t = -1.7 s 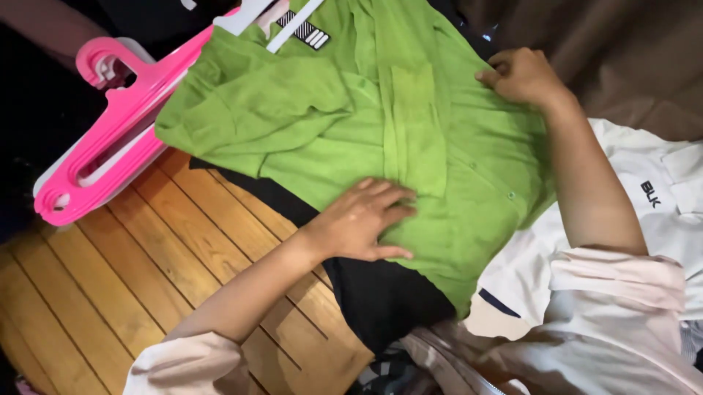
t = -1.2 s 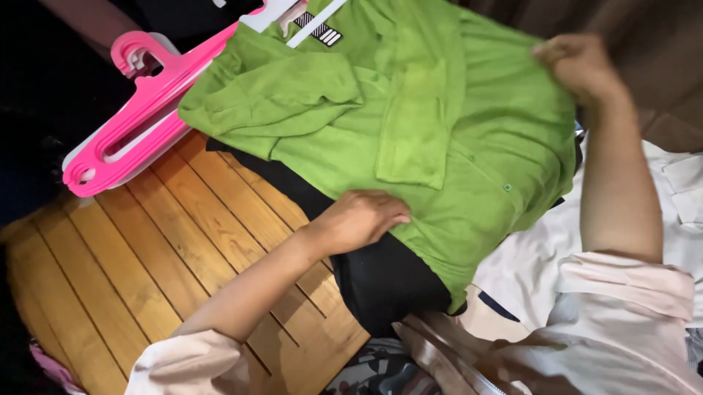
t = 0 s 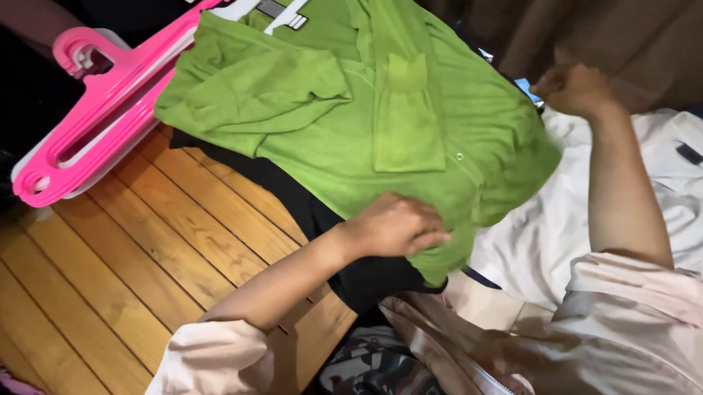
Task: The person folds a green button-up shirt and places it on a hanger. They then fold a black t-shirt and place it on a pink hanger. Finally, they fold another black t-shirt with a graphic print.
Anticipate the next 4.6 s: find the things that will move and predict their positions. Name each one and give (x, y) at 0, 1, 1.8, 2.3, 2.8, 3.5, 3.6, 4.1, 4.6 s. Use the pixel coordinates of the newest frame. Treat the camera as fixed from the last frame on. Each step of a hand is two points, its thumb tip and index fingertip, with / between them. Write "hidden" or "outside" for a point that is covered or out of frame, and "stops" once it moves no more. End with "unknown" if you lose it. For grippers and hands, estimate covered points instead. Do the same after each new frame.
green button-up shirt: (368, 121) (357, 113) (358, 116) (346, 113) (354, 114) stops
left hand: (448, 240)/(429, 236) (241, 71)/(212, 50) (269, 75)/(264, 71) (225, 21)/(223, 26) (250, 46)/(238, 48) (258, 108)/(280, 92) (264, 105)/(278, 91) (293, 116)/(285, 125) (263, 39)/(262, 44)
right hand: (536, 91)/(539, 91) (310, 97)/(304, 88) (326, 94)/(316, 54) outside (426, 2)/outside (431, 43)/(434, 16) (433, 47)/(432, 23) (462, 8)/(460, 10) outside

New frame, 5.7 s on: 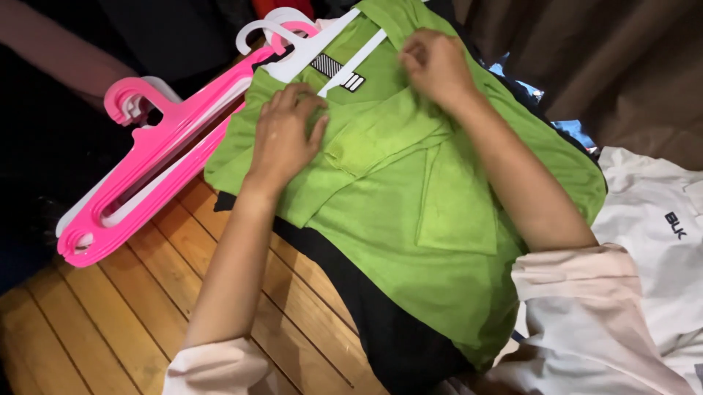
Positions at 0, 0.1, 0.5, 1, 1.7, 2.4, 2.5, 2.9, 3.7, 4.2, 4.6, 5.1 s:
green button-up shirt: (417, 181) (421, 177) (414, 174) (409, 188) (401, 177) (393, 177) (403, 168) (349, 179) stops
white plastic hanger: (311, 49) (311, 49) (311, 49) (311, 49) (312, 49) (338, 36) (325, 40) (322, 56) stops
left hand: (324, 117)/(324, 106) (333, 115)/(327, 102) (320, 103)/(323, 100) (282, 150)/(276, 129) (226, 142)/(235, 144) (217, 147)/(204, 131) (232, 146)/(221, 127) (312, 173)/(294, 139) outside outside outside outside
right hand: (404, 57)/(402, 57) (402, 54)/(418, 49) (375, 71)/(370, 71) (363, 73)/(341, 62) (316, 62)/(310, 31) (361, 34)/(354, 10) (348, 39)/(347, 10) (309, 102)/(329, 71) outside outside outside outside

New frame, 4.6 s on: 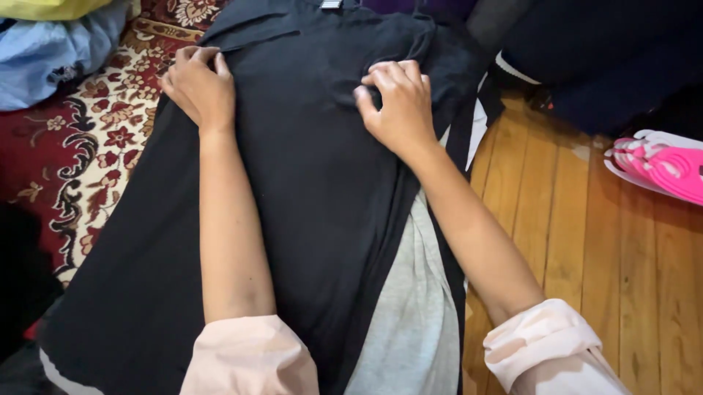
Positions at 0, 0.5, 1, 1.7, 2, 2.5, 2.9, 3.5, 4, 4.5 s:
black t-shirt with small white logo: (291, 197) (308, 199) (310, 200) (319, 265) (431, 360) (558, 337) (680, 346) (673, 332) (591, 316) (670, 328)
left hand: (217, 56)/(218, 52) (196, 19)/(222, 25) (289, 58)/(274, 46) (265, 110)/(246, 95) (344, 153)/(325, 151) (509, 212)/(498, 197) (511, 168)/(466, 151) (460, 147)/(439, 130) (461, 218)/(438, 206) (489, 192)/(433, 184)
right hand: (359, 92)/(365, 84) (352, 113)/(356, 116) (345, 105)/(367, 89) (351, 151)/(362, 138) (473, 205)/(478, 189) (694, 287)/(684, 268) (700, 285)/outside outside (600, 369)/(592, 350) outside

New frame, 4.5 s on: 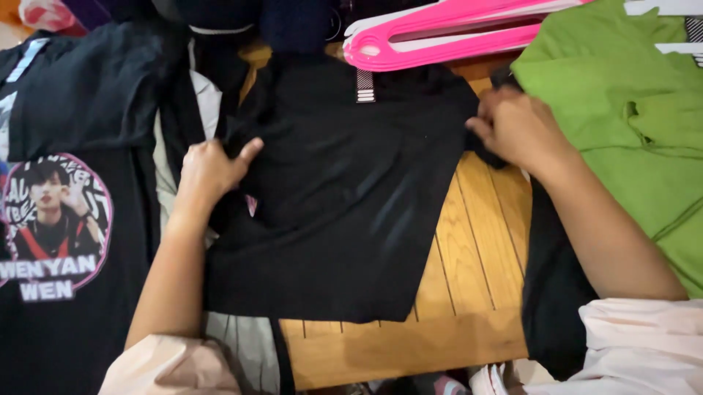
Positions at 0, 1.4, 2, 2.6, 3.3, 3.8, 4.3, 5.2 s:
black t-shirt with small white logo: (341, 192) (346, 162) (350, 151) (347, 145) (351, 142) (352, 142) (359, 161) (360, 175)
left hand: (258, 143)/(220, 160) (195, 125)/(173, 100) (358, 241)/(349, 221) (350, 219)/(359, 204) (369, 203)/(371, 204) (373, 180)/(381, 188) (238, 104)/(252, 107) (284, 156)/(308, 126)
right hand: (471, 125)/(481, 117) (497, 81)/(519, 54) (400, 224)/(403, 213) (393, 202)/(392, 190) (386, 196)/(382, 192) (381, 202)/(377, 197) (384, 279)/(389, 271) (418, 149)/(416, 117)

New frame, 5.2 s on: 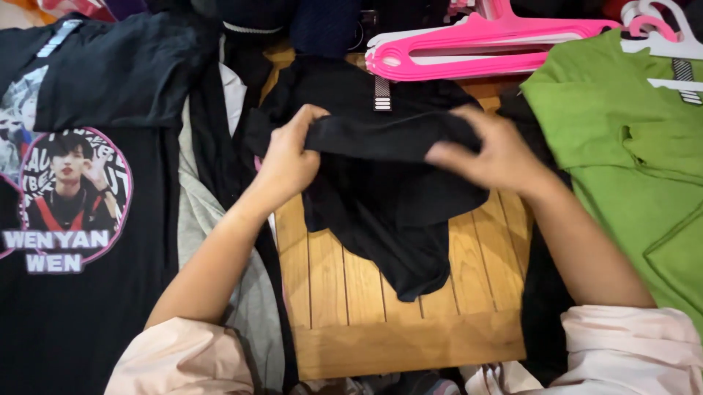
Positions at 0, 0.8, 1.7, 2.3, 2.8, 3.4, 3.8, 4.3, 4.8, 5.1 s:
black t-shirt with small white logo: (379, 170) (380, 188) (388, 190) (397, 184) (382, 195) (387, 185) (390, 196) (393, 193) (395, 202) (392, 202)
pink plastic hanger: (489, 46) (489, 46) (489, 46) (489, 46) (489, 46) (489, 46) (489, 46) (489, 46) (489, 46) (473, 31)
left hand: (307, 147)/(334, 119) (348, 204)/(344, 193) (321, 197)/(313, 131) (351, 157)/(360, 131) (337, 198)/(350, 172) (287, 120)/(294, 108) (399, 217)/(396, 185) (311, 172)/(314, 153) (328, 169)/(330, 146) (318, 167)/(329, 148)
right hand: (436, 150)/(436, 120) (496, 159)/(463, 132) (482, 154)/(450, 131) (489, 175)/(482, 120) (447, 145)/(433, 119) (495, 142)/(472, 112) (392, 233)/(377, 160) (473, 153)/(467, 124) (444, 125)/(439, 95) (468, 78)/(466, 61)

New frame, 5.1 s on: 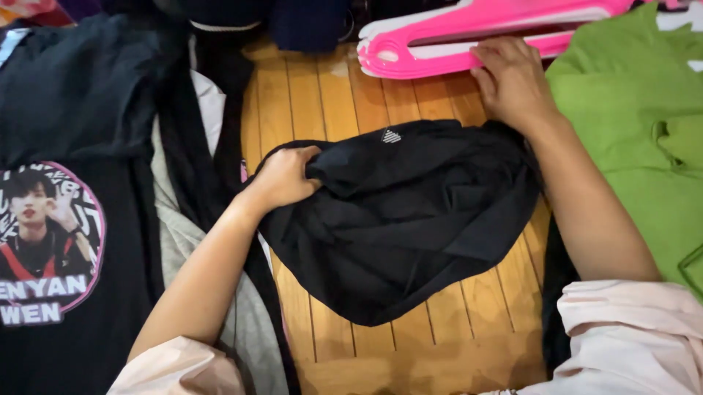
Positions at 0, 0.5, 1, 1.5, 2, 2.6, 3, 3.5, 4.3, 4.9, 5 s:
black t-shirt with small white logo: (395, 214) (397, 215) (392, 233) (390, 193) (382, 226) (395, 205) (388, 223) (389, 215) (388, 205) (384, 222) (380, 229)
pink plastic hanger: (489, 35) (476, 42) (376, 199) outside (349, 285) (343, 253) (349, 252) (344, 258) (319, 235) (309, 237) (315, 256)
left hand: (312, 182)/(323, 158) (312, 182)/(320, 158) (319, 177)/(320, 158) (319, 149)/(316, 152) (336, 193)/(339, 166) (320, 139)/(314, 132) (311, 136)/(312, 136) (320, 149)/(322, 145) (264, 115)/(274, 115) (251, 106)/(264, 104) (280, 116)/(292, 112)
right hand: (476, 71)/(473, 51) (460, 74)/(460, 62) (389, 212)/(378, 205) (371, 357)/(352, 341) (368, 260)/(350, 248) (348, 281)/(344, 241) (420, 173)/(416, 138) (447, 112)/(447, 113) (435, 185)/(462, 153) (422, 225)/(427, 215) (406, 183)/(408, 151)

